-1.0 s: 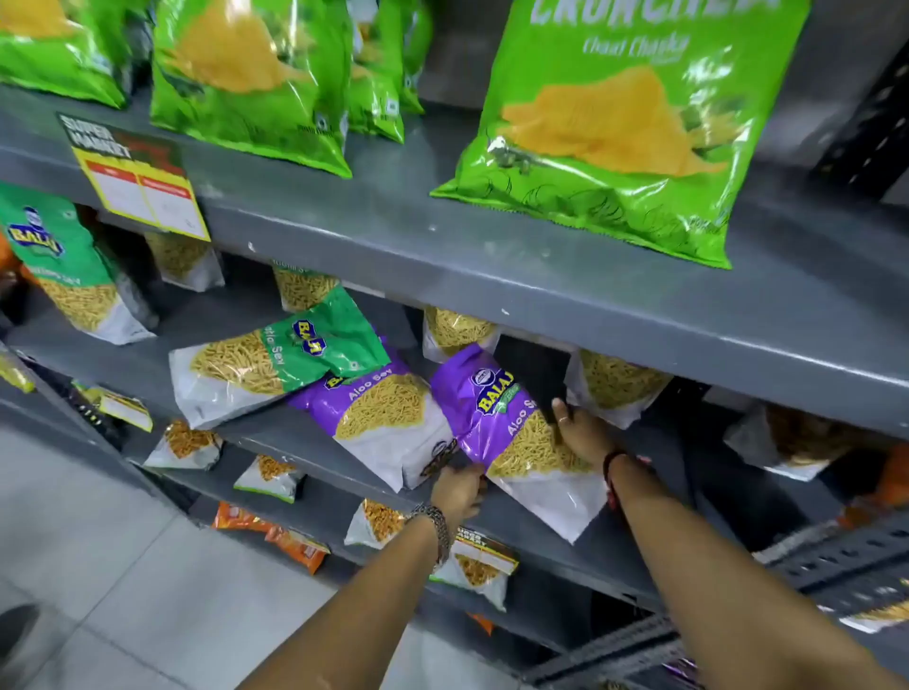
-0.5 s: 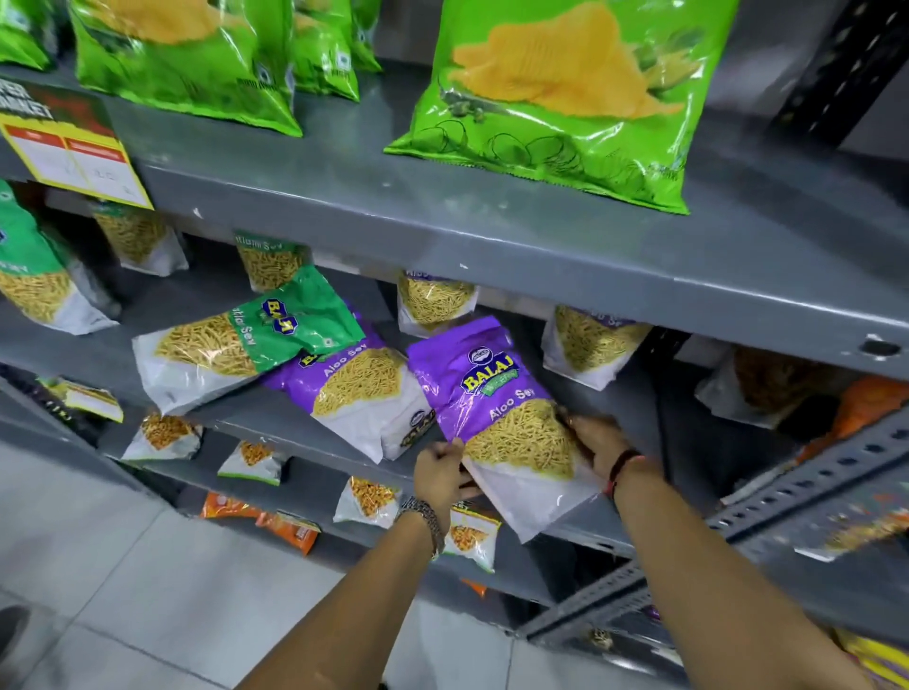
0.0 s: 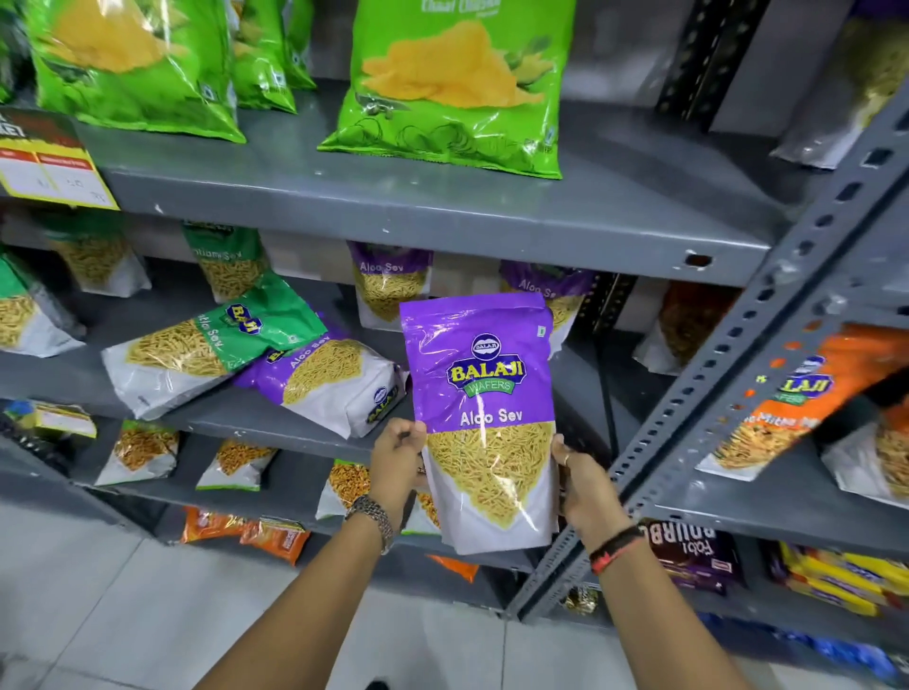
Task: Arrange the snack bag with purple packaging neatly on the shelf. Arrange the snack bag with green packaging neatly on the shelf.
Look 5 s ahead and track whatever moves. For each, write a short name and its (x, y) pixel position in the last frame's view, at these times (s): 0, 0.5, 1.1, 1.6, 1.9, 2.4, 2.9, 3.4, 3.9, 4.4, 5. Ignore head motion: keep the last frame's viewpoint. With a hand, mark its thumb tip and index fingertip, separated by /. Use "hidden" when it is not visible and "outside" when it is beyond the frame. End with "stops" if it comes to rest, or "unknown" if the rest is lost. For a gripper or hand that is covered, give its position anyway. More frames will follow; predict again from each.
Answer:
purple Aloo Sev snack bag: (486, 421) (507, 373) (524, 359) (544, 367) stops
purple Aloo Sev snack bag: (324, 374) (324, 374) (324, 374) (324, 374) (325, 372) (319, 392) (348, 377) (361, 322) (342, 317) stops
green Ratlami Sev snack bag: (210, 346) (210, 346) (210, 346) (210, 346) (210, 346) (210, 346) (210, 346) (210, 346) (205, 337) (233, 354) (216, 356)
left hand: (422, 422)/(419, 439) (438, 362)/(441, 374) (442, 360)/(447, 362) (279, 406)/(290, 412) (271, 389)/(290, 409) (282, 407)/(276, 414) (312, 368)/(309, 373) (331, 303)/(322, 308) (269, 313)/(279, 308) (202, 320)/(208, 330) (170, 348)/(180, 339)
right hand: (543, 442)/(532, 447) (558, 409)/(550, 410) (551, 425)/(540, 421) (407, 356)/(406, 362) (369, 337)/(380, 356) (397, 391)/(388, 395) (423, 436)/(407, 436) (434, 368)/(419, 365) (380, 420)/(375, 413) (235, 382)/(233, 385) (254, 385)/(244, 391)

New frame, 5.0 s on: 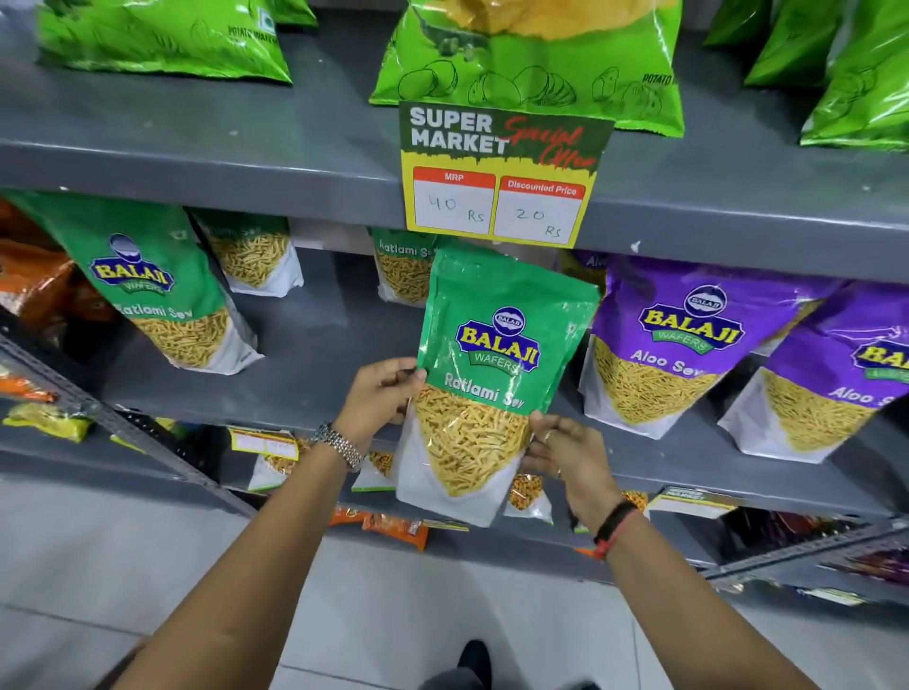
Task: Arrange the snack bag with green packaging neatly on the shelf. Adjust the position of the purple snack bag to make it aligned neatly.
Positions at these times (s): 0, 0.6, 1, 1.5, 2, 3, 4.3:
purple Aloo Sev snack bag: (675, 344) (675, 344) (675, 344) (675, 344) (675, 344) (634, 340) (657, 342)
green Ratlami Sev snack bag: (483, 384) (472, 323) (461, 321) (419, 311) (391, 308) stops
left hand: (423, 375)/(421, 361) (400, 341)/(403, 325) (404, 326)/(408, 328) (370, 319)/(386, 322) (347, 340)/(351, 341) (577, 371)/(583, 370) (806, 400)/(821, 426)
right hand: (530, 417)/(526, 426) (536, 353)/(530, 348) (515, 353)/(510, 348) (454, 359)/(461, 351) (478, 376)/(489, 368) (685, 381)/(656, 374) (901, 409)/(855, 409)

